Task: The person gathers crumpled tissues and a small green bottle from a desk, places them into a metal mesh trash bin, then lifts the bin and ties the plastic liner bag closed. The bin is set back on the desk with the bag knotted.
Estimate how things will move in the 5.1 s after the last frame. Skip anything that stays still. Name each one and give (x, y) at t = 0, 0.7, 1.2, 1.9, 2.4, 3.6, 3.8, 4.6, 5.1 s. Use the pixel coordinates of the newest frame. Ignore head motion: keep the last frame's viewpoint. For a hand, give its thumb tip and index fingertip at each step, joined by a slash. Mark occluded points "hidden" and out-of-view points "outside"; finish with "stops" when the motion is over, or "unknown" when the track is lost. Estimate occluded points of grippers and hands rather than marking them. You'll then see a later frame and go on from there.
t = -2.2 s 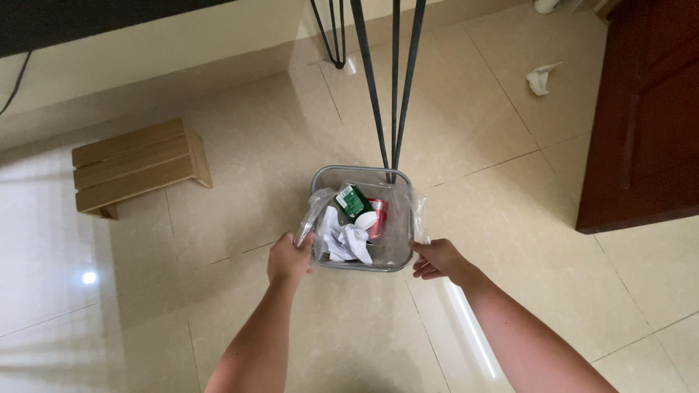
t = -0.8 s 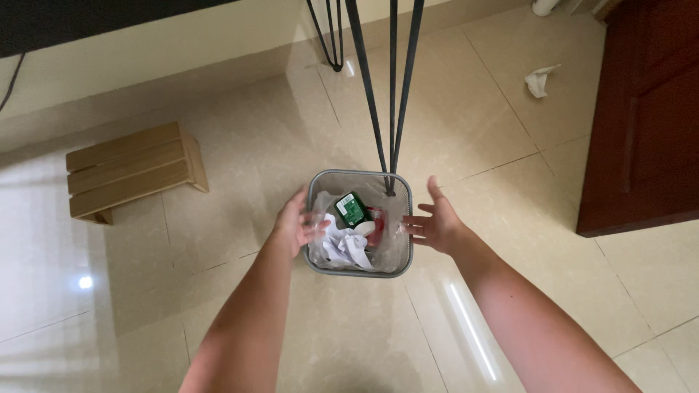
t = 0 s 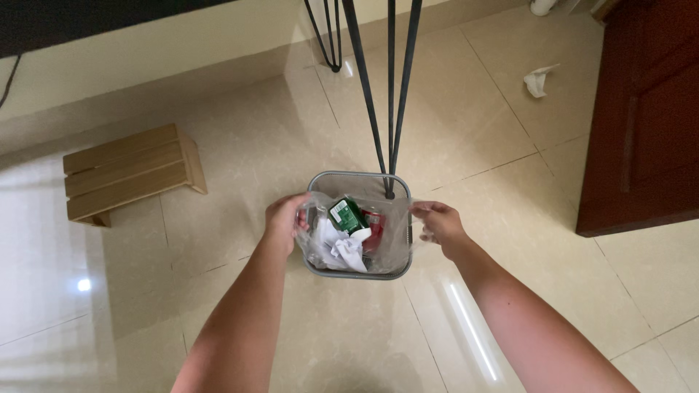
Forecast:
gray metal mesh trash bin: (358, 225) (357, 227) (358, 232) (397, 202) (582, 138) hidden hidden hidden hidden
clear plastic liner bag with trash: (355, 233) (356, 236) (358, 240) (391, 220) (526, 176) hidden hidden hidden hidden
left hand: (308, 195)/(307, 200) (320, 229)/(293, 214) (307, 231)/(300, 230) (306, 204)/(295, 210) (295, 118)/(262, 142) unknown
right hand: (413, 209)/(414, 209) (401, 233)/(409, 235) (406, 230)/(411, 238) (485, 192)/(482, 208) outside unknown

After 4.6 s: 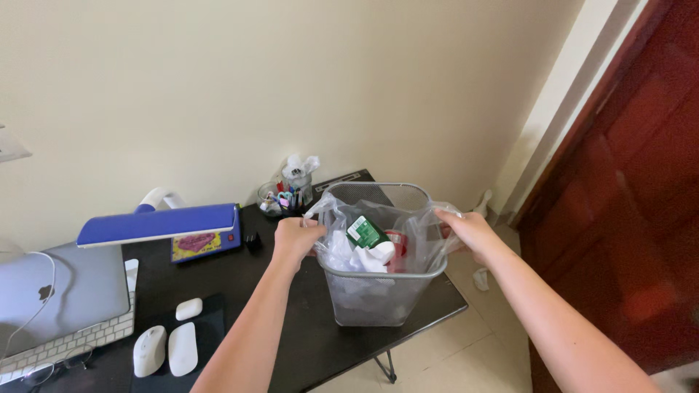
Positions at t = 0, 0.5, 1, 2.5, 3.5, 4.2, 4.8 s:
gray metal mesh trash bin: (378, 258) (376, 228) (374, 221) (374, 212) stops
clear plastic liner bag with trash: (376, 249) (371, 225) (367, 219) (369, 210) (372, 217) (370, 211) (375, 218)
left hand: (323, 231)/(321, 229) (322, 216)/(319, 215) (321, 217)/(316, 215) (326, 187)/(316, 196) (321, 182)/(318, 183) (320, 210)/(308, 198) (327, 194)/(326, 186)
right hand: (439, 212)/(439, 227) (422, 188)/(422, 202) (414, 182)/(415, 195) (414, 168)/(426, 159) (396, 167)/(400, 165) (386, 178)/(386, 161) (397, 175)/(408, 170)

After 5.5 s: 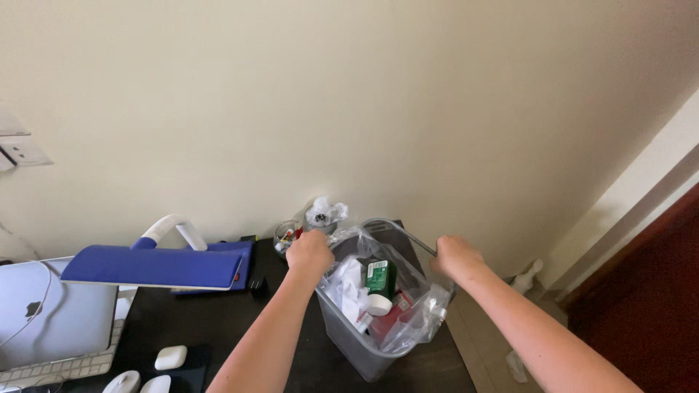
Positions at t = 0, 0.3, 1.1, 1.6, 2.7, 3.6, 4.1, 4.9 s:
gray metal mesh trash bin: (381, 301) (380, 302) (376, 315) stops
clear plastic liner bag with trash: (381, 297) (378, 296) (375, 294) (381, 288) (381, 277) stops
left hand: (323, 254)/(323, 249) (327, 249)/(320, 242) (341, 249)/(322, 256) (356, 247)/(338, 252) (353, 197)/(338, 209) (352, 188)/(343, 185) (400, 228)/(389, 190) (394, 210)/(386, 189)
right hand: (437, 264)/(442, 258) (419, 259)/(433, 253) (428, 286)/(425, 272) (428, 260)/(432, 243) (433, 243)/(438, 200) (449, 218)/(445, 191) (414, 202)/(409, 178) (387, 245)/(398, 231)

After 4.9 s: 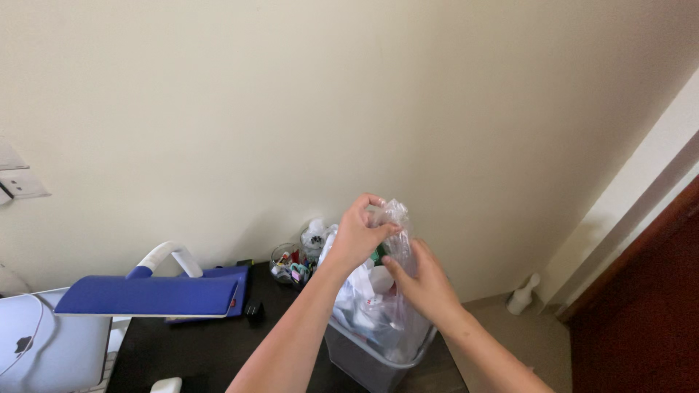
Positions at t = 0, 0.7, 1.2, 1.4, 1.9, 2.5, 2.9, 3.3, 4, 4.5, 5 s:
left hand: (394, 227)/(385, 207) (384, 220)/(371, 189) (369, 221)/(365, 192) (377, 223)/(382, 188) (387, 223)/(390, 225) (394, 214)/(397, 228) (379, 214)/(386, 223) (387, 246)/(386, 247) (388, 243)/(378, 233) (386, 234)/(373, 232) (360, 246)/(356, 248)
right hand: (388, 262)/(398, 248) (427, 230)/(417, 244) (436, 221)/(425, 233) (428, 221)/(415, 236) (410, 222)/(401, 239) (389, 229)/(385, 232) (384, 245)/(385, 248) (398, 248)/(390, 245) (400, 234)/(384, 235) (406, 222)/(404, 231) (432, 235)/(436, 246)

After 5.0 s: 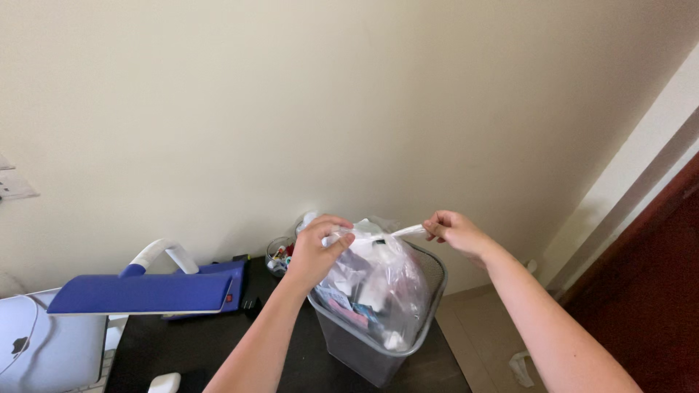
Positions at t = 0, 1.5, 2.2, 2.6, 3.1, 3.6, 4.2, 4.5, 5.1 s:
left hand: (351, 237)/(347, 239) (339, 220)/(333, 229) (384, 258)/(354, 211) (382, 254)/(356, 216) (373, 238)/(367, 222) (360, 203)/(349, 202) (350, 198)/(347, 202) (351, 203)/(342, 211) (337, 213)/(349, 202)
right hand: (425, 224)/(428, 234) (413, 211)/(419, 229) (393, 195)/(397, 207) (389, 192)/(395, 208) (404, 191)/(400, 203) (404, 227)/(399, 225) (384, 235)/(382, 223) (388, 229)/(386, 221) (403, 215)/(407, 216)

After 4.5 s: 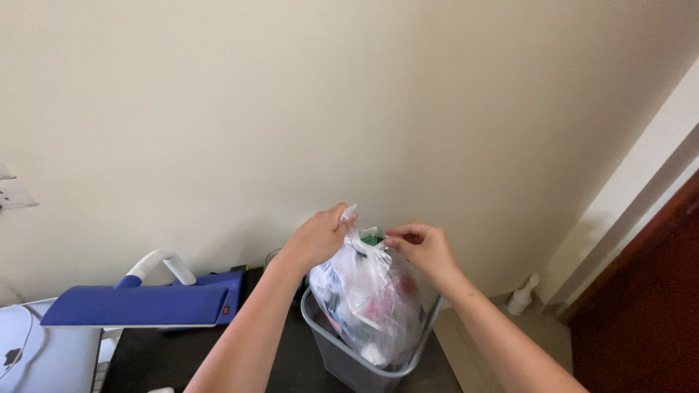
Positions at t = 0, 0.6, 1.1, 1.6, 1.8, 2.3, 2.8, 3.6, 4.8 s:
left hand: (352, 216)/(343, 223) (338, 226)/(351, 214) (342, 230)/(364, 222) (321, 238)/(346, 219) (325, 224)/(348, 208) (353, 199)/(368, 203) (383, 242)/(366, 202) (369, 204)/(375, 215) (367, 227)/(360, 218)
right hand: (389, 241)/(388, 233) (405, 229)/(409, 229) (407, 209)/(405, 219) (412, 226)/(415, 239) (412, 212)/(414, 224) (404, 205)/(409, 217) (390, 203)/(393, 212) (374, 236)/(378, 216) (379, 216)/(378, 230)

